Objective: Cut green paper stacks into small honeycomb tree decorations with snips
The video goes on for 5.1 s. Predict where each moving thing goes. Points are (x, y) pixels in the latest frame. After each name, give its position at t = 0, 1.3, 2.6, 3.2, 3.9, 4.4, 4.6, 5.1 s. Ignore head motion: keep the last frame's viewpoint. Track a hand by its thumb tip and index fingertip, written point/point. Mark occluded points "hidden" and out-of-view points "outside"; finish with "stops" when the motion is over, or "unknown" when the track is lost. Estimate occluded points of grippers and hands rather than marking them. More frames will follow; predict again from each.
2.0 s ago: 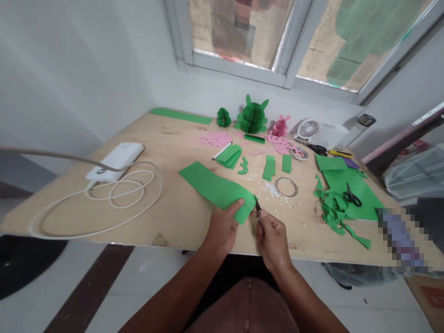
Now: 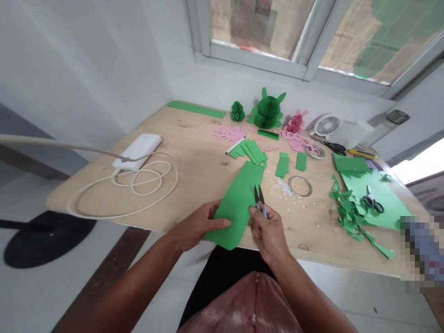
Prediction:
small thread snips: (261, 203) (277, 202) (258, 226) (255, 226) (252, 222) stops
wide green paper strip: (238, 203) (251, 204) (242, 204) (243, 205) (243, 204) (244, 204) (244, 204) (248, 201)
left hand: (235, 224)/(241, 209) (245, 216)/(247, 206) (241, 217)/(235, 210) (240, 220)/(234, 206) (240, 219)/(232, 204) (241, 220)/(234, 205) (240, 220)/(232, 205) (239, 222)/(228, 203)
right hand: (250, 206)/(256, 215) (266, 205)/(268, 215) (264, 228)/(256, 241) (259, 224)/(250, 240) (256, 223)/(250, 238) (256, 222)/(248, 238) (255, 223)/(248, 237) (254, 225)/(248, 240)

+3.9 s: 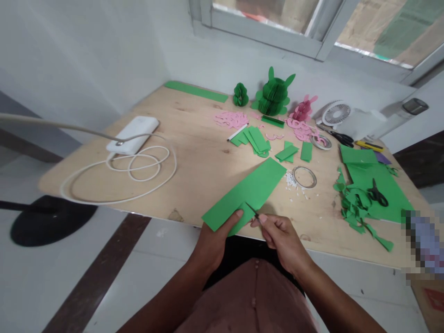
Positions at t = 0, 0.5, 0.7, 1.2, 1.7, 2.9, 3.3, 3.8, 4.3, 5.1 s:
small thread snips: (255, 213) (255, 213) (254, 213) (253, 214) (251, 215) (257, 198) (259, 196) (262, 193) stops
wide green paper strip: (246, 194) (246, 194) (246, 195) (251, 191) (259, 190) (283, 185) stops
left hand: (242, 210)/(233, 194) (243, 211)/(236, 195) (243, 211)/(234, 195) (242, 213)/(230, 193) (244, 221)/(243, 215) (253, 190)/(249, 190) (255, 186)/(251, 187) (258, 187)/(254, 188) stops
right hand: (259, 214)/(252, 228) (259, 213)/(250, 228) (258, 214)/(250, 228) (257, 216)/(250, 231) (257, 215)/(250, 232) (260, 203)/(255, 219) (262, 201)/(258, 219) (267, 198)/(262, 215) (267, 197)/(263, 217) (268, 199)/(265, 219)

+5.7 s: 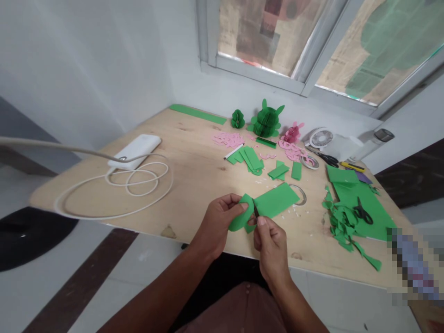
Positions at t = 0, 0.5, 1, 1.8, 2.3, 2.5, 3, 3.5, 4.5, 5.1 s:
small thread snips: (256, 212) (254, 216) (253, 219) (255, 218) (254, 219) (253, 219) (252, 219) (250, 219) stops
small rounded green paper stack: (242, 213) (236, 215) (233, 216) (234, 219) (233, 219) (232, 216) (232, 211) (229, 209) (231, 203) (232, 204)
left hand: (252, 205)/(247, 207) (249, 209)/(244, 210) (250, 211)/(243, 213) (252, 217)/(248, 220) (252, 220)/(248, 222) (246, 219)/(242, 216) (237, 210)/(231, 205) (244, 212)/(235, 206) (247, 211)/(235, 195) (247, 215)/(238, 194)
right hand: (260, 218)/(248, 228) (257, 223)/(247, 233) (256, 225)/(246, 234) (258, 223)/(248, 234) (257, 225)/(247, 234) (257, 225)/(247, 235) (255, 224)/(245, 233) (253, 224)/(244, 234) (252, 224)/(243, 235) (252, 226)/(243, 237)

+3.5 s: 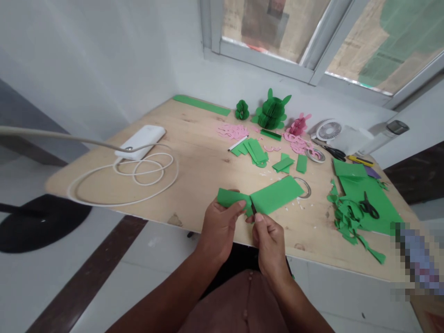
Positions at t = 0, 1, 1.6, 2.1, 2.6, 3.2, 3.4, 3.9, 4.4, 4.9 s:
small thread snips: (254, 210) (253, 210) (253, 211) (264, 203) (264, 202) (259, 209) (260, 208) (260, 205) (259, 207) (255, 209)
small rounded green paper stack: (234, 199) (235, 193) (236, 194) (246, 205) (248, 209) (249, 208) (250, 209) (251, 209) (248, 210) (242, 210)
left hand: (249, 202)/(239, 196) (252, 202)/(240, 186) (251, 205)/(242, 185) (254, 225)/(252, 192) (253, 205)/(248, 206) (254, 200)/(248, 205) (255, 201)/(250, 205) (255, 200)/(251, 204) (254, 202)/(248, 206) (251, 202)/(245, 206)
right hand: (257, 215)/(248, 224) (256, 215)/(247, 225) (256, 217)/(247, 227) (258, 209)/(254, 208) (255, 205)/(255, 212) (264, 211)/(262, 230) (265, 211)/(262, 230) (264, 210)/(262, 229) (262, 211)/(260, 230) (260, 213)/(250, 222)

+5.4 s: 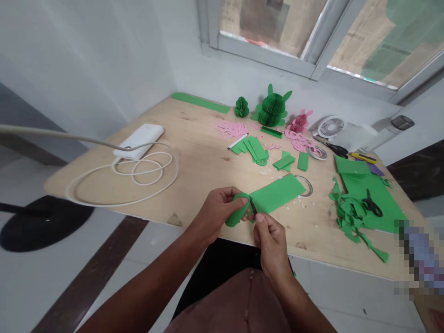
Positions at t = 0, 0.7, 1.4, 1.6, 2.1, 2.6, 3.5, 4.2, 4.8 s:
small thread snips: (254, 210) (254, 211) (253, 212) (253, 212) (263, 205) (274, 202) (265, 202) (264, 203) (263, 206)
small rounded green paper stack: (238, 210) (234, 211) (233, 210) (233, 210) (241, 208) (248, 203) (247, 197) (248, 195) (248, 191)
left hand: (253, 201)/(246, 204) (250, 207)/(245, 209) (250, 209)/(245, 211) (250, 209)/(244, 211) (256, 217)/(251, 213) (251, 213)/(245, 205) (252, 201)/(249, 202) (252, 196)/(249, 199) (255, 191)/(253, 191)
right hand: (257, 214)/(248, 227) (257, 215)/(247, 223) (256, 215)/(246, 222) (257, 215)/(247, 223) (255, 211)/(254, 217) (263, 203)/(266, 213) (259, 206)/(257, 213) (255, 202)/(253, 213) (268, 207)/(256, 220)

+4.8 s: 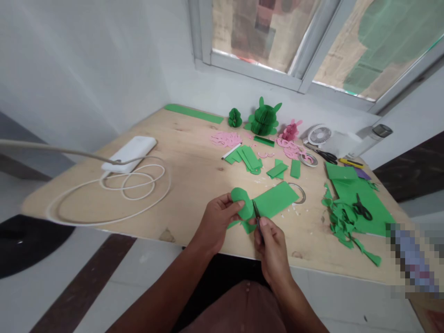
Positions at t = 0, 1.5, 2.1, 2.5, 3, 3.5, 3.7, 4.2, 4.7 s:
small thread snips: (257, 216) (258, 215) (258, 214) (258, 213) (260, 211) (259, 210) (259, 210) (262, 212) (269, 208)
small rounded green paper stack: (242, 203) (246, 204) (246, 205) (247, 207) (250, 210) (250, 212) (250, 213) (246, 214) (252, 217)
left hand: (249, 203)/(247, 202) (252, 204)/(249, 204) (252, 205)/(250, 205) (253, 207)/(250, 207) (255, 210)/(253, 211) (254, 212)/(252, 213) (255, 214)/(253, 214) (252, 214)/(249, 214) (256, 225)/(253, 220)
right hand: (262, 217)/(252, 231) (263, 220)/(252, 233) (261, 220)/(255, 235) (262, 219)/(260, 240) (262, 217)/(259, 235) (262, 217)/(260, 236) (263, 218)/(260, 237) (266, 217)/(256, 226) (259, 211)/(261, 219)

